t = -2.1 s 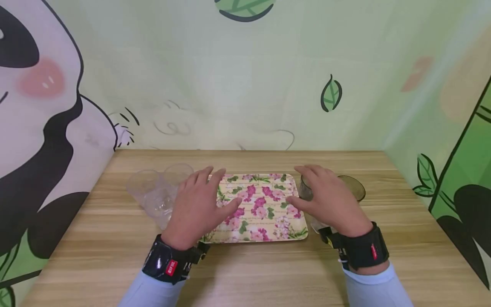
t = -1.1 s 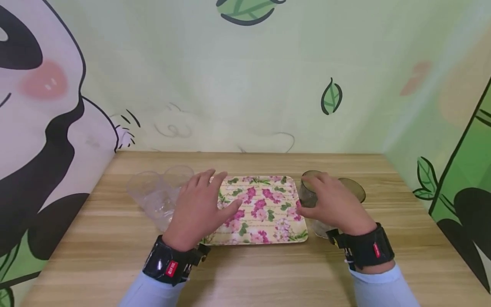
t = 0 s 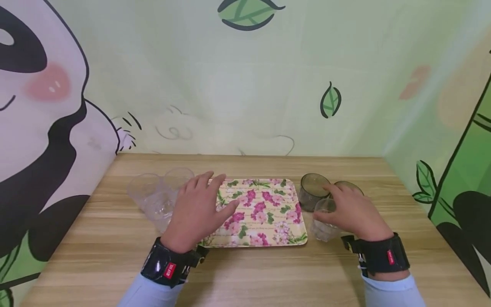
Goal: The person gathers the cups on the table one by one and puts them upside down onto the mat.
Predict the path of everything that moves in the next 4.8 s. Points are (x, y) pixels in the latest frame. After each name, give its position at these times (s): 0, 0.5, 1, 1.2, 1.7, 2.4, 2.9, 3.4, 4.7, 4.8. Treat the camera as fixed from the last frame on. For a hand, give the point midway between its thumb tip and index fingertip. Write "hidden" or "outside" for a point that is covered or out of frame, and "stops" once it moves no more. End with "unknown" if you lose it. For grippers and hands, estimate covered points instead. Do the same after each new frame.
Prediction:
small clear faceted glass: (325, 220) (325, 220) (325, 220) (325, 220) (327, 220) (325, 223) (326, 225) (320, 220) (294, 201) (292, 200)
right hand: (310, 197) (309, 199) (309, 201) (309, 201) (310, 202) (308, 205) (308, 207) (309, 205) (292, 190) (291, 190)

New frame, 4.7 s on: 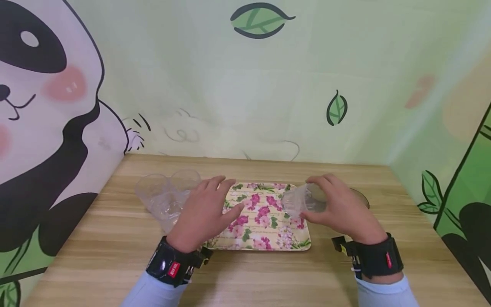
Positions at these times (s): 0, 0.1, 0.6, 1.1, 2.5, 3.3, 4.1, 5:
small clear faceted glass: (302, 200) (301, 200) (298, 199) (293, 198) (280, 203) (274, 205) (269, 207) (266, 209)
left hand: (237, 190) (237, 190) (238, 190) (237, 190) (245, 198) (249, 205) (252, 203) (253, 203)
right hand: (297, 195) (295, 194) (293, 195) (290, 194) (277, 201) (273, 204) stops

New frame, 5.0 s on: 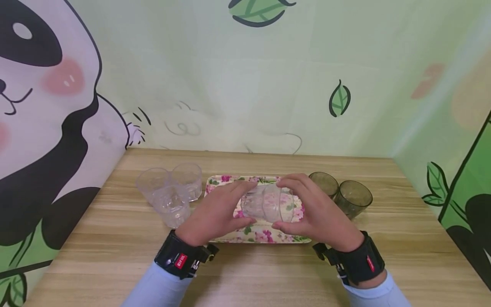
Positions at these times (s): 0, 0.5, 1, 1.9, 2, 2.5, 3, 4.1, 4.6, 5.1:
small clear faceted glass: (267, 203) (266, 203) (265, 201) (264, 199) (263, 199) (257, 197) (247, 193) (234, 189) (229, 186) (227, 185)
left hand: (253, 197) (251, 200) (252, 197) (251, 195) (251, 195) (249, 193) (244, 191) (233, 182) (228, 178) (229, 177)

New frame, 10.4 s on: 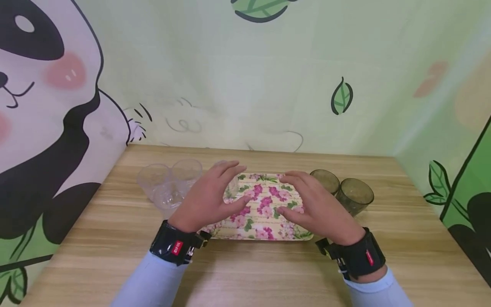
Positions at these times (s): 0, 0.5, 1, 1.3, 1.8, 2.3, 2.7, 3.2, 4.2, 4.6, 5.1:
right hand: (273, 192) (274, 192) (274, 192) (274, 193) (275, 193) (276, 192) (279, 191) (289, 189) (308, 186) (317, 185) (323, 185)

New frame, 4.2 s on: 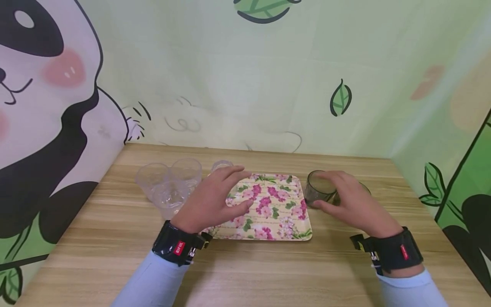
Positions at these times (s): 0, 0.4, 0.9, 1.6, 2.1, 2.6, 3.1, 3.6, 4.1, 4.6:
right hand: (308, 186) (316, 185) (322, 186) (330, 185) (331, 186) (331, 185) (332, 185) (333, 186) stops

